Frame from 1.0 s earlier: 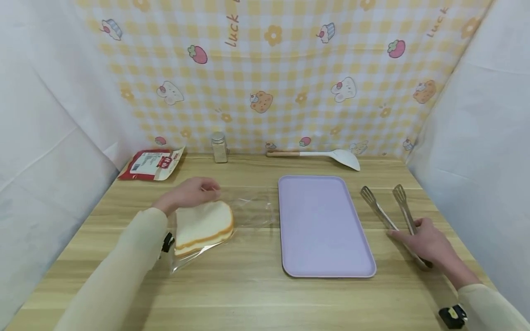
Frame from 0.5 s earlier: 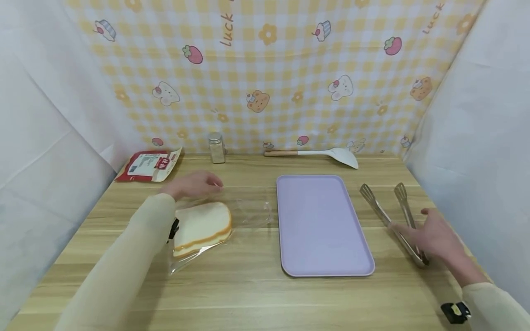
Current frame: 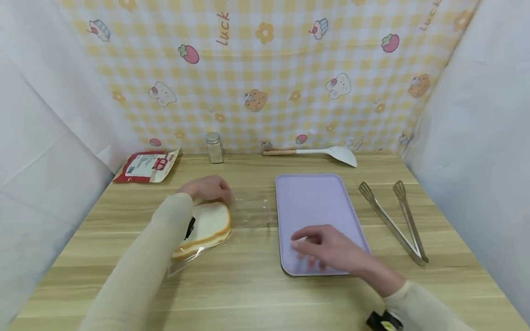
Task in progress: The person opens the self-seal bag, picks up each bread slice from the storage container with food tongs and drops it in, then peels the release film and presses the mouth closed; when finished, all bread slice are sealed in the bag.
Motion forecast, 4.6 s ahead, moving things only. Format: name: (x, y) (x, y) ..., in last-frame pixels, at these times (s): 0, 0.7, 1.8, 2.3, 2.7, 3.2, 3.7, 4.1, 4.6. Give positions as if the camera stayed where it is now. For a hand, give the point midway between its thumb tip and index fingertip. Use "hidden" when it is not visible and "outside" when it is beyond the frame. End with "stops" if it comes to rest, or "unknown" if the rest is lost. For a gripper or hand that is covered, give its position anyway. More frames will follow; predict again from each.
clear self-seal bag with bread slices: (214, 222) (205, 213) (234, 200) (233, 201) (233, 202) (233, 203) (233, 202) (230, 202) (229, 201)
left hand: (224, 199) (212, 176) (194, 177) (193, 182) (190, 187) (194, 174) (196, 174) (186, 173) (178, 167)
right hand: (291, 241) (240, 228) (273, 169) (261, 178) (260, 182) (266, 173) (254, 151) (265, 156) (266, 143)

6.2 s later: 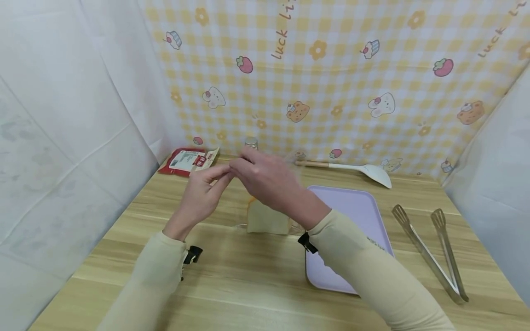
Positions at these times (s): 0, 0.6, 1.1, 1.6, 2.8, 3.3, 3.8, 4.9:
clear self-seal bag with bread slices: (268, 212) (271, 212) (274, 218) (270, 208) (271, 216) (269, 206) (268, 204) (262, 202)
thin clear release film strip: hidden hidden hidden (252, 167) (245, 170) (268, 154) (306, 142) (395, 145)
left hand: (233, 171) (235, 172) (235, 175) (236, 174) (238, 177) (233, 173) (228, 167) (216, 164)
right hand: (228, 170) (234, 168) (242, 173) (246, 162) (244, 170) (268, 148) (320, 130) (418, 136)

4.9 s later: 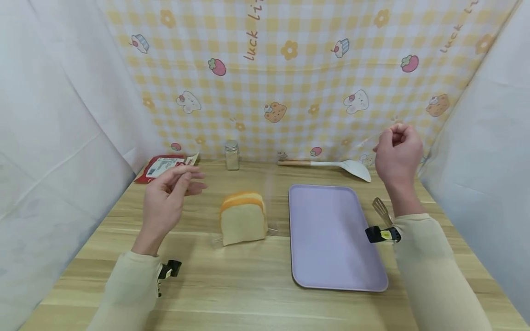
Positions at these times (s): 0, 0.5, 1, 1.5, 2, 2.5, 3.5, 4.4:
thin clear release film strip: (369, 141) (412, 173) (397, 213) (380, 216) hidden hidden hidden hidden
right hand: (389, 130) (415, 166) (396, 213) (376, 215) (325, 181) (257, 170) (272, 165) (281, 168)

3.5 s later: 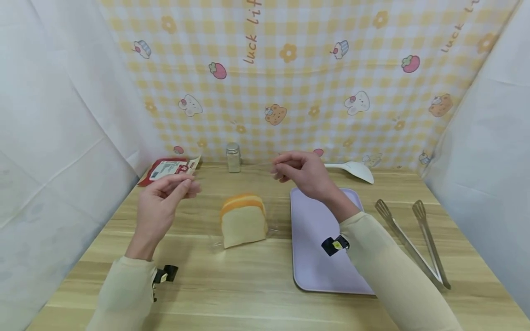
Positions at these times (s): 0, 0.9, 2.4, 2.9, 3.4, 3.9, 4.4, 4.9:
left hand: (186, 180) (189, 178) (192, 183) (197, 179) (198, 177) (204, 177) (213, 177) (206, 179)
right hand: (271, 166) (280, 169) (278, 166) (280, 167) (276, 162) (225, 181) (225, 189) (260, 186)

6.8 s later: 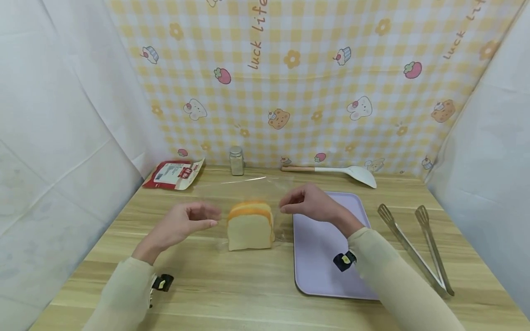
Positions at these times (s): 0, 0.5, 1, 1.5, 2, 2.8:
left hand: (213, 219) (209, 215) (212, 199) (217, 204) (219, 207) (216, 204)

